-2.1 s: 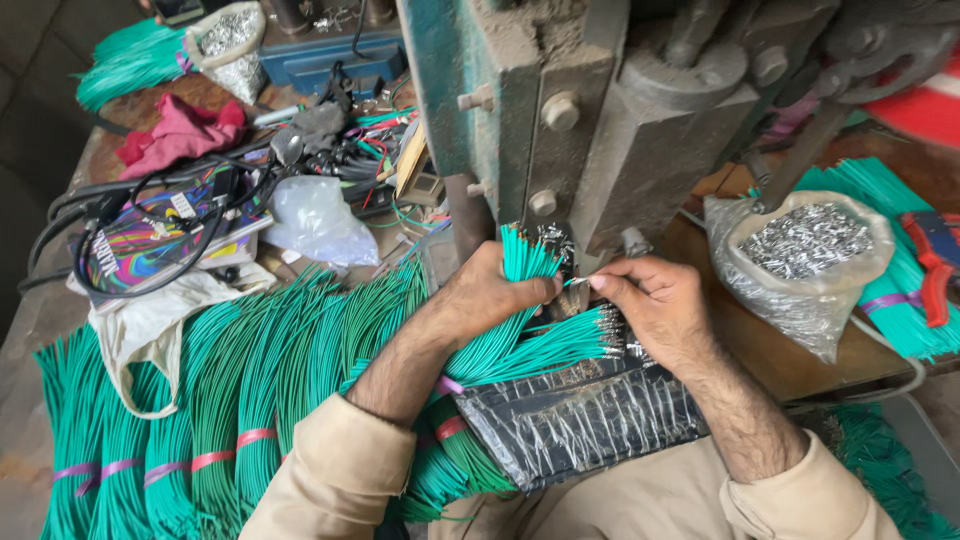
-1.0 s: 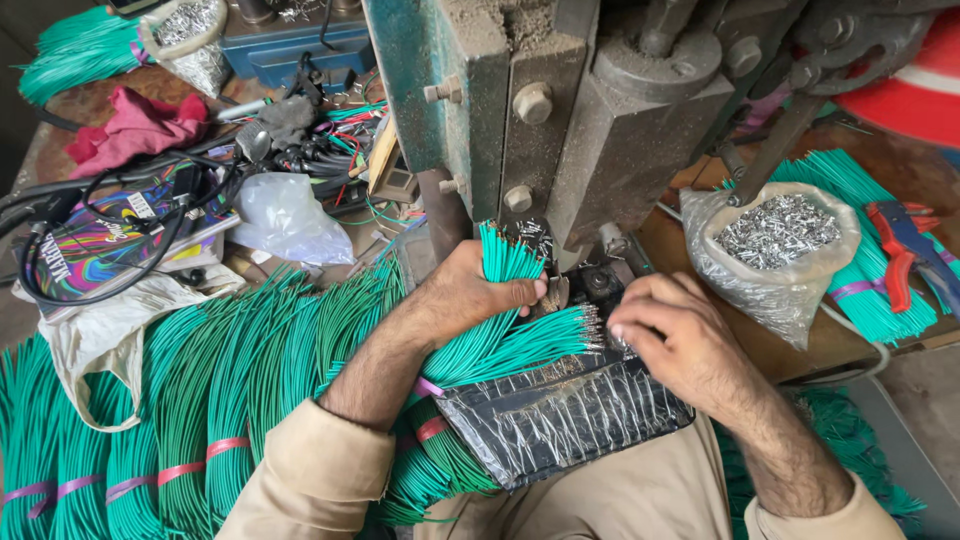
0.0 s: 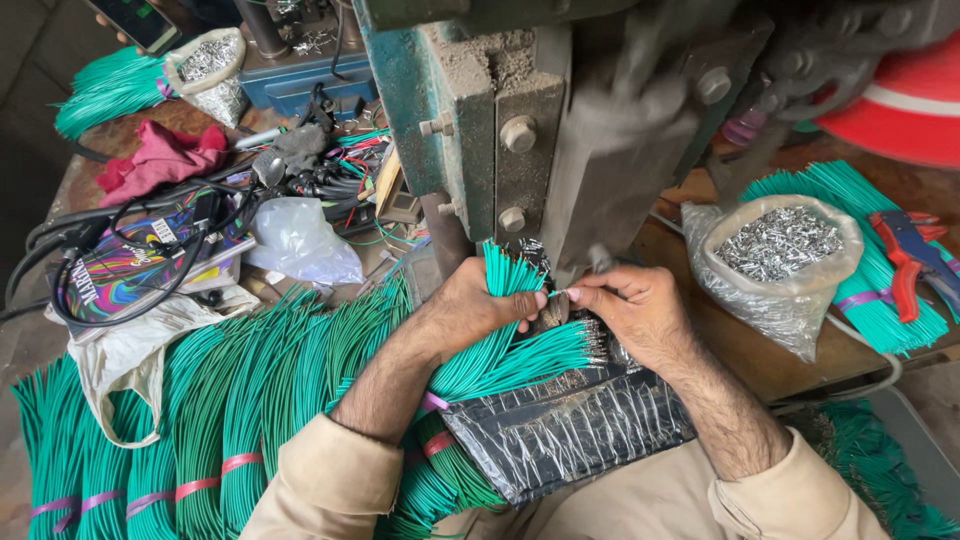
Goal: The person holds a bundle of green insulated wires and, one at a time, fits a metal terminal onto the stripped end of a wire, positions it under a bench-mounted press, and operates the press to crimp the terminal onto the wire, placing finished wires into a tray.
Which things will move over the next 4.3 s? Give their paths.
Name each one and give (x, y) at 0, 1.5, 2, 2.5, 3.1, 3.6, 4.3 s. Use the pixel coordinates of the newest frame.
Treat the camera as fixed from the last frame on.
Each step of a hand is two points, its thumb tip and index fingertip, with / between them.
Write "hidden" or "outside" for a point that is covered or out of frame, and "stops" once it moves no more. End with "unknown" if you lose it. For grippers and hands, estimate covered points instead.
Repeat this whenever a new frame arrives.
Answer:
bundle of green wires: (499, 342) (492, 331) (494, 337) (484, 332) stops
left hand: (544, 304)/(540, 306) (532, 291)/(529, 292) (539, 301)/(539, 292) (531, 295)/(529, 294) (511, 291)/(516, 291) (508, 293)/(513, 298) (523, 300)/(519, 299)
right hand: (577, 294)/(578, 293) (569, 288)/(567, 283) (588, 305)/(579, 297) (619, 319)/(613, 316) (557, 283)/(554, 276) (560, 284)/(558, 278) (614, 331)/(611, 322)

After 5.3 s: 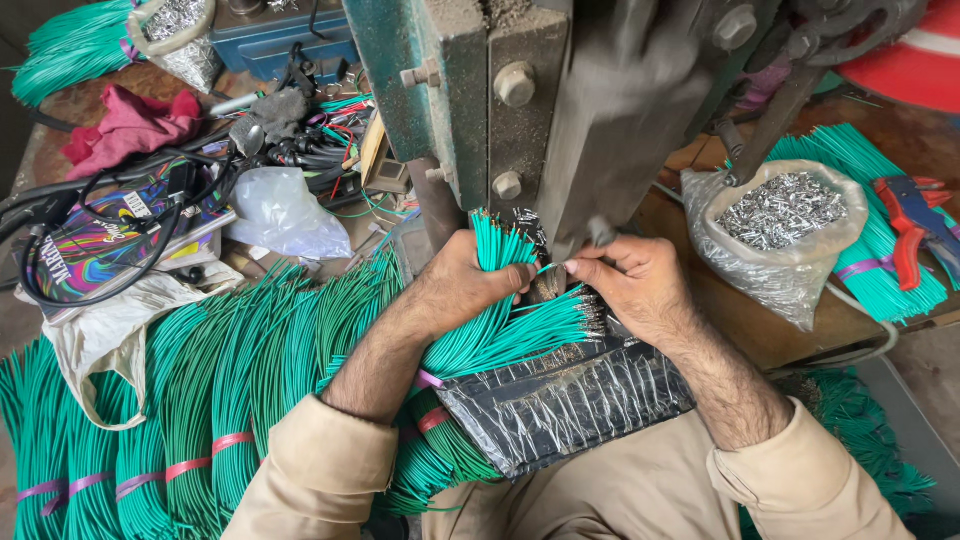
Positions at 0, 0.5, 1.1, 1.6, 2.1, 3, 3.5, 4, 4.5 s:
right hand: (574, 268)/(574, 265) (617, 318)/(615, 304) (573, 262)/(569, 256) (571, 264)/(569, 259) (637, 319)/(635, 306) (630, 277)/(625, 271) (566, 261)/(562, 255) (568, 267)/(562, 259) (620, 302)/(616, 286)

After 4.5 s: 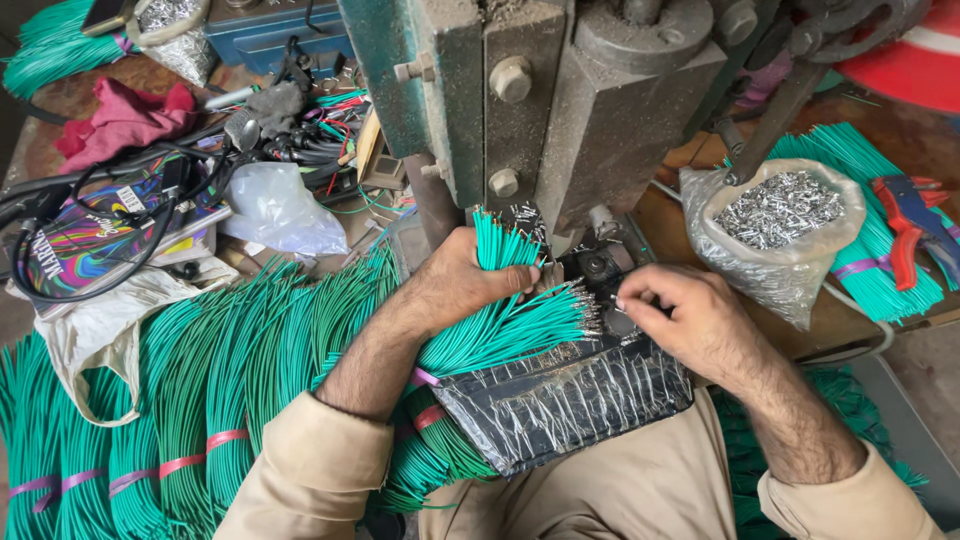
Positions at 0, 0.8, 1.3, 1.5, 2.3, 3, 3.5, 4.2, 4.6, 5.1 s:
right hand: (627, 306)/(624, 290) (569, 264)/(569, 263) (618, 300)/(610, 287) (625, 304)/(623, 293) (568, 266)/(566, 259) (635, 319)/(632, 307) (582, 265)/(577, 255) (562, 272)/(558, 265) (631, 339)/(625, 322) (609, 270)/(598, 260)

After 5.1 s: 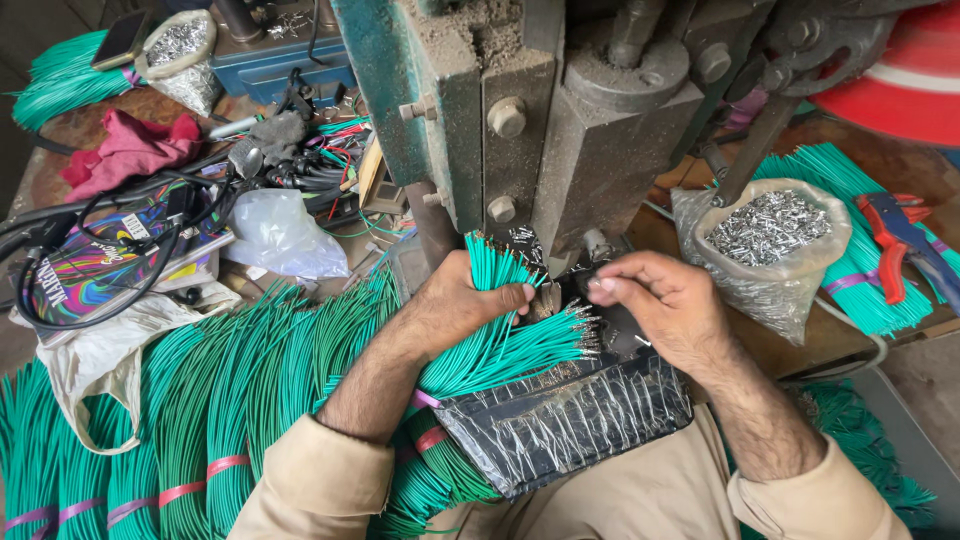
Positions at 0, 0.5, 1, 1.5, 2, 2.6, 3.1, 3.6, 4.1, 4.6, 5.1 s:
right hand: (611, 285)/(600, 276) (568, 287)/(564, 281) (595, 302)/(589, 289) (608, 290)/(603, 280) (567, 287)/(562, 280) (569, 292)/(567, 286) (650, 347)/(652, 338) (627, 280)/(619, 271) (571, 287)/(569, 280) (613, 291)/(602, 280) (779, 233)/(770, 223)

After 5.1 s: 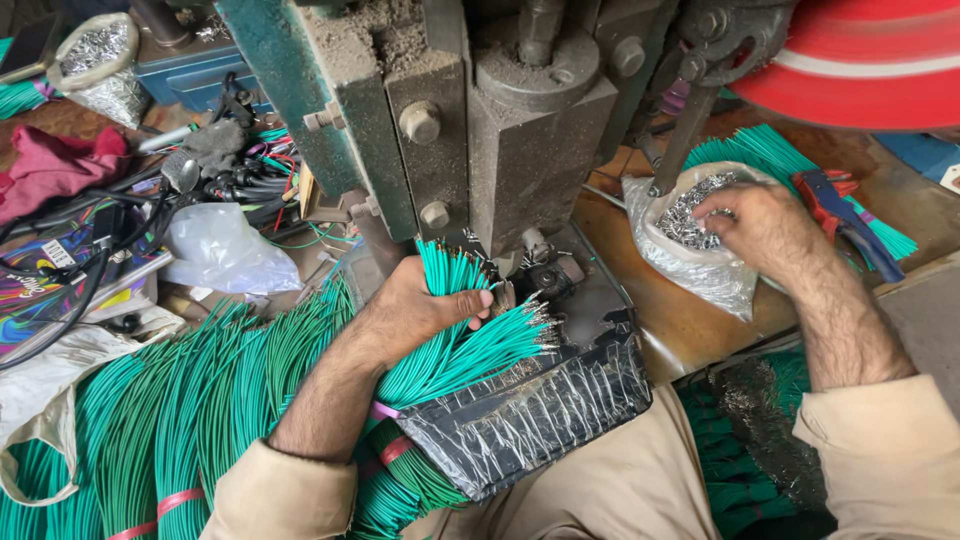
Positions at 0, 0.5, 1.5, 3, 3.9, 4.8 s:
handful of small metal terminals: (708, 222) (619, 304) (579, 358) stops
right hand: (709, 222)/(702, 213) (629, 299)/(613, 296) (575, 316)/(572, 308) (541, 301)/(532, 292) (583, 284)/(576, 272) (519, 279)/(517, 277)

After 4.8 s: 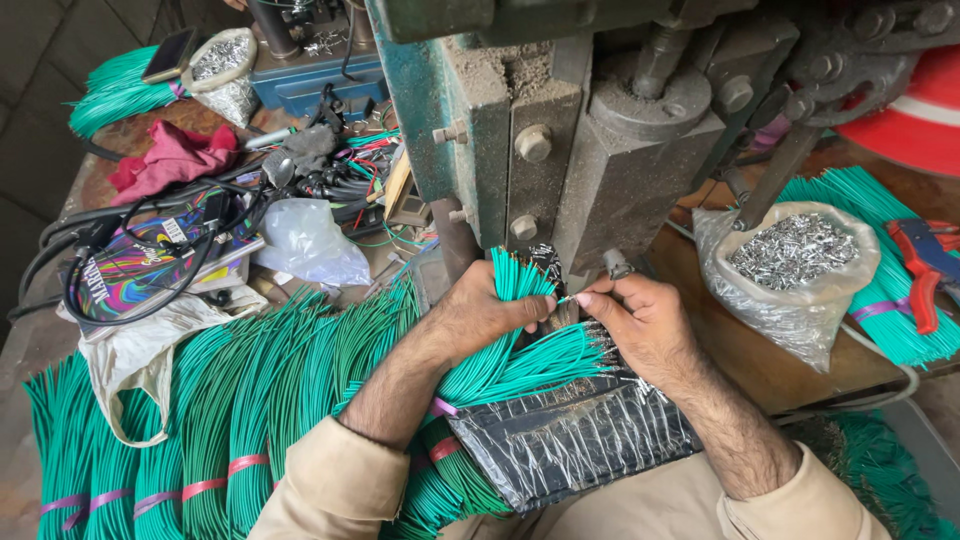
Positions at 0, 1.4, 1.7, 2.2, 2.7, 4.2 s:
right hand: (584, 302)/(582, 300) (606, 308)/(598, 295) (587, 305)/(583, 299) (590, 311)/(584, 303) (668, 350)/(665, 340) (639, 344)/(634, 329)

